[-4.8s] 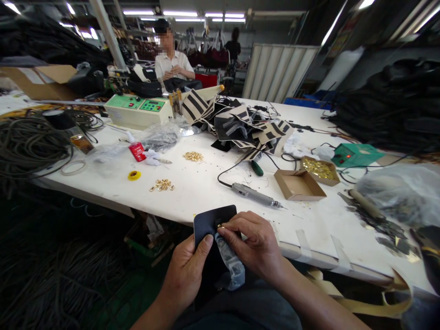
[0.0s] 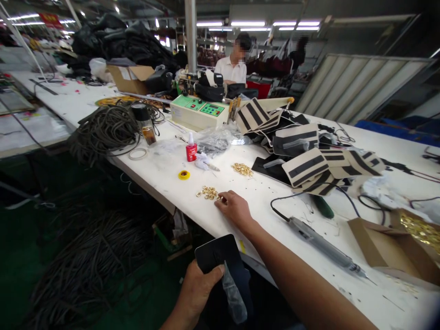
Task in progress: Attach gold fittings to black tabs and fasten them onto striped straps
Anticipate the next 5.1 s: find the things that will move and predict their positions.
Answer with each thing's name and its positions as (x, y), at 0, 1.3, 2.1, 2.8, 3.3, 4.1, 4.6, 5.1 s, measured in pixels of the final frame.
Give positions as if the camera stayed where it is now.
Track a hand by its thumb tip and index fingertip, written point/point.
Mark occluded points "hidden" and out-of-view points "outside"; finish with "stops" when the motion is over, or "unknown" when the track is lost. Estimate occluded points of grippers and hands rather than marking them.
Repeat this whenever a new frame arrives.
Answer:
striped panel with black back and wrapped handle: (225, 275) (235, 286) (266, 312) (264, 309) (270, 311) (267, 311) (272, 308) outside
small gold fitting: (219, 197) (252, 273) (284, 311) (285, 315) (289, 314) (284, 309) (279, 303) hidden
left hand: (225, 263)/(223, 254) (241, 282)/(232, 269) (270, 313)/(263, 291) (269, 316)/(261, 296) (273, 322)/(271, 321) (271, 322)/(270, 311) outside/(278, 307) (294, 325)/(296, 293)
right hand: (218, 203)/(217, 198) (251, 278)/(250, 276) (283, 312)/(289, 319) (286, 317)/(284, 317) (290, 320)/(287, 322) (284, 313)/(287, 318) outside/(283, 307) (317, 317)/(306, 314)

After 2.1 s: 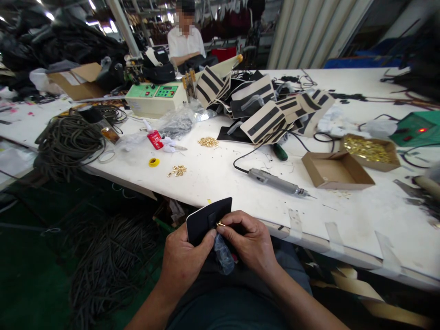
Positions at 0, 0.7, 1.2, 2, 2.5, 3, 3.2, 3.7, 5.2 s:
striped panel with black back and wrapped handle: (211, 231) (209, 230) (213, 229) (213, 230) (212, 226) (234, 247) (237, 251) (240, 244) (239, 236)
left hand: (212, 230)/(210, 220) (211, 232)/(210, 224) (214, 234)/(215, 235) (213, 235)/(216, 231) (216, 240)/(218, 225) (228, 231)/(228, 211) (230, 216)/(219, 196) (237, 217)/(237, 215) (240, 201)/(238, 199)
right hand: (219, 226)/(223, 228) (217, 226)/(212, 225) (220, 227)/(215, 228) (220, 226)/(219, 227) (206, 252)/(215, 221) (238, 219)/(235, 222) (243, 218)/(243, 223) (246, 217)/(247, 225) (245, 197)/(248, 202)

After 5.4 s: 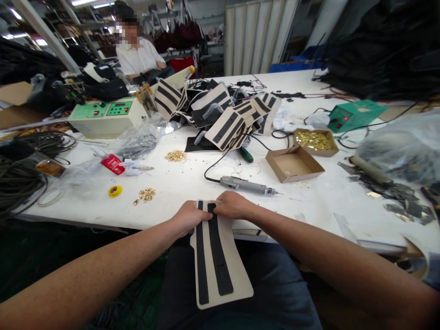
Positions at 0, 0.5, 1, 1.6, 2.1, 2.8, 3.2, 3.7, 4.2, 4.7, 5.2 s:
striped panel with black back and wrapped handle: (219, 255) (216, 254) (215, 251) (217, 243) (217, 241) (219, 236) (215, 250) (214, 252) (214, 255) stops
left hand: (213, 217)/(212, 213) (210, 216)/(206, 204) (214, 218)/(214, 212) (214, 218)/(213, 211) (214, 218)/(213, 212) (213, 218)/(214, 212) (213, 216)/(214, 211) (210, 216)/(211, 210) stops
right hand: (217, 212)/(218, 214) (217, 212)/(218, 212) (216, 215)/(217, 210) (305, 186)/(300, 186) (293, 175)/(291, 176) (296, 187)/(293, 189) (293, 185)/(294, 190) (290, 182)/(292, 186) (211, 210)/(211, 215) stops

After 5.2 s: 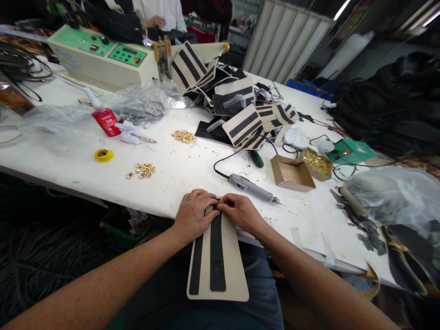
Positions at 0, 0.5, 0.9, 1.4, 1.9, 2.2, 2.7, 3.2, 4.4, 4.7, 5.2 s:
gray electric screwdriver: (253, 189) (249, 186) (272, 169) (254, 177) (249, 180) (246, 183) (238, 183) (248, 183) (260, 188) (263, 185) (250, 179)
right hand: (220, 205)/(220, 208) (247, 193)/(250, 183) (277, 169)/(263, 170) (228, 186)/(227, 188) (217, 188)/(223, 193) (216, 189)/(222, 195) (210, 195)/(221, 201) (222, 189)/(226, 196) (227, 193)/(232, 196) (228, 189)/(232, 192) (220, 188)/(225, 192)

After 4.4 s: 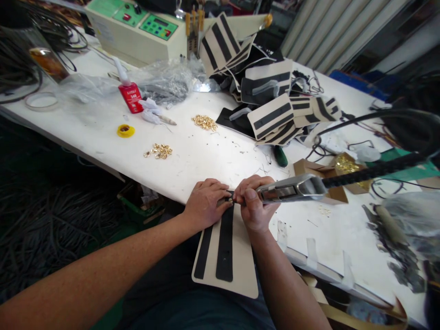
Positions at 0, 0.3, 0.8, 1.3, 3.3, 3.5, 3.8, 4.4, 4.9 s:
striped panel with black back and wrapped handle: (225, 246) (224, 246) (224, 244) (224, 243) hidden hidden (227, 240) (230, 261) (208, 249)
gray electric screwdriver: (285, 190) (290, 186) (275, 178) (266, 178) (252, 192) stops
empty shallow cardboard box: (318, 178) (318, 178) (318, 178) (318, 178) (323, 144) (315, 145) (312, 149) stops
right hand: (247, 189)/(251, 193) (249, 184)/(252, 189) (239, 181)/(244, 187) (237, 180)/(241, 190) (314, 155)/(316, 152) (311, 153)/(315, 149) (295, 179)/(293, 174) (271, 301)/(246, 263) (246, 261)/(239, 244)

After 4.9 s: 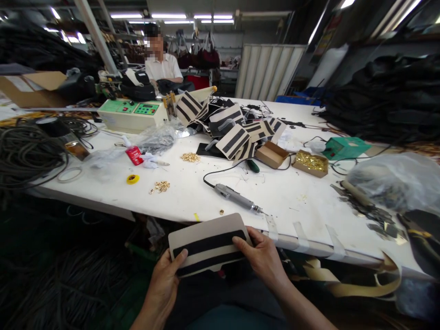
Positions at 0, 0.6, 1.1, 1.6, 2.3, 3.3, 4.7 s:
striped panel with black back and wrapped handle: (210, 245) (212, 254) (206, 255) (211, 262) (205, 260) (211, 265) (229, 307)
small gold fitting: (221, 212) (221, 212) (221, 212) (221, 212) (220, 214) (214, 249) (229, 288)
left hand: (188, 249)/(184, 244) (188, 256)/(185, 250) (197, 253)/(195, 242) (207, 263)/(202, 263) (202, 264)/(204, 270) (207, 270)/(208, 275) (223, 306)/(225, 310)
right hand: (233, 239)/(230, 233) (240, 261)/(238, 257) (214, 258)/(203, 255) (223, 272)/(213, 260) (222, 213)/(220, 214) (216, 254)/(216, 250) (234, 294)/(231, 293)

